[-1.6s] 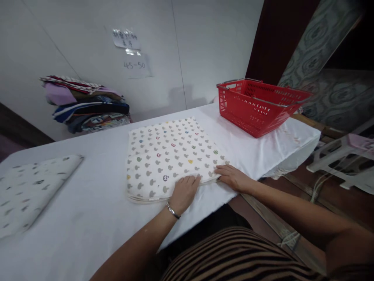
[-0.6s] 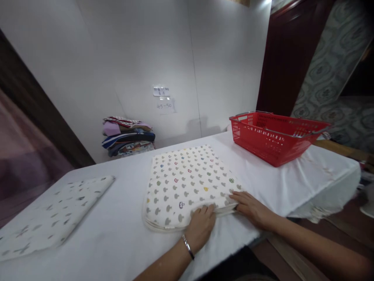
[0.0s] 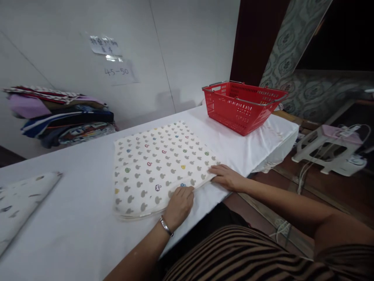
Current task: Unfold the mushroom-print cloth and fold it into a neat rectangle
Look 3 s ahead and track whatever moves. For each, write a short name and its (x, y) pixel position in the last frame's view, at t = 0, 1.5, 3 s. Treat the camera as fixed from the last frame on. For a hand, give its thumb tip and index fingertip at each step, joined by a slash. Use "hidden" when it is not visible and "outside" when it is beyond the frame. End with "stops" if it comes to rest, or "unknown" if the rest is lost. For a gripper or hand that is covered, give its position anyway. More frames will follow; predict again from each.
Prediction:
white mushroom-print cloth: (159, 161) (158, 163) (169, 162)
left hand: (192, 197)/(194, 198) (191, 196)/(193, 198) (175, 204)/(177, 202)
right hand: (217, 182)/(212, 182) (222, 169)/(228, 170) (195, 196)/(196, 196)

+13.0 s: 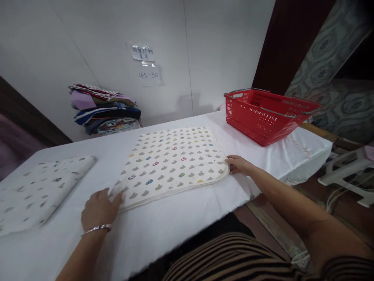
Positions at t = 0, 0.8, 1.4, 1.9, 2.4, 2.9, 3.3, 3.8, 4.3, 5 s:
right hand: (224, 160)/(225, 158) (227, 167)/(227, 160) (229, 167)/(228, 160) (229, 166)/(228, 160) (229, 168)/(229, 161) (205, 185)/(202, 186) (205, 184)/(203, 187) (204, 185)/(202, 187) (205, 181)/(204, 184) (206, 186)/(204, 188)

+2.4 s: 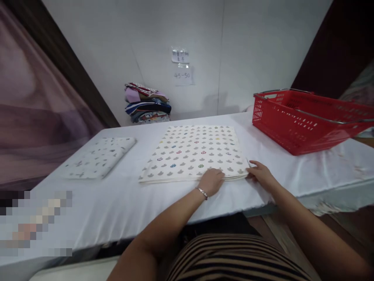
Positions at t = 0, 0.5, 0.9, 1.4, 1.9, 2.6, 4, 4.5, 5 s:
left hand: (223, 181)/(224, 178) (197, 177)/(199, 177) (197, 176)/(199, 177) (198, 178)/(199, 177) (199, 175)/(199, 178) (199, 179)/(199, 180) (197, 175)/(197, 176) (197, 177)/(198, 177) (201, 179)/(199, 177)
right hand: (247, 168)/(249, 162) (220, 178)/(217, 178) (220, 177)/(218, 180) (219, 178)/(217, 180) (220, 174)/(219, 177) (221, 179)/(219, 181) (222, 178)/(219, 176) (222, 179)/(219, 178) (230, 176)/(222, 176)

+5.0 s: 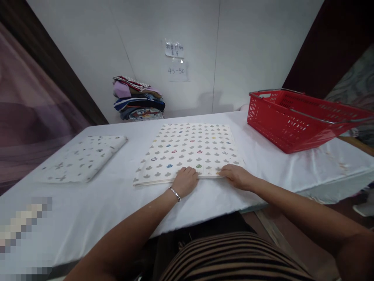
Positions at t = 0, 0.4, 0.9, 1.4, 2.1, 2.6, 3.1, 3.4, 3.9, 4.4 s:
left hand: (198, 179)/(196, 177) (197, 176)/(199, 176) (198, 178)/(201, 179) (208, 182)/(209, 181) (176, 185)/(176, 179) (169, 183)/(170, 180) (171, 181)/(173, 180) (170, 183)/(171, 183) (172, 184)/(173, 182) (171, 178)/(173, 178)
right hand: (227, 175)/(219, 176) (228, 176)/(220, 176) (239, 177)/(230, 172) (249, 179)/(239, 175) (200, 183)/(199, 183) (192, 182)/(193, 183) (195, 180)/(193, 182) (194, 183)/(194, 185) (195, 182)/(193, 184) (194, 180)/(194, 181)

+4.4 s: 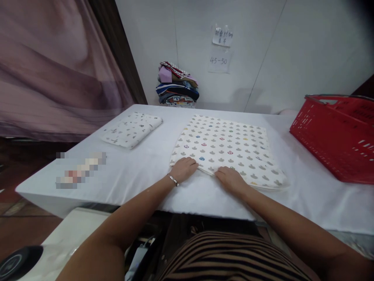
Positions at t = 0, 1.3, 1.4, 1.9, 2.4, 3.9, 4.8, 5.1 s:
left hand: (197, 166)/(198, 166) (195, 168)/(195, 170) (195, 168)/(195, 169) (196, 170)/(198, 169) (190, 172)/(194, 172) (169, 172)/(169, 162) (163, 170)/(168, 168) (162, 170)/(166, 165)
right hand: (218, 175)/(217, 176) (219, 176)/(215, 175) (221, 175)/(216, 174) (227, 176)/(216, 174) (220, 180)/(216, 181) (203, 174)/(194, 169) (197, 176)/(191, 174) (197, 176)/(191, 174)

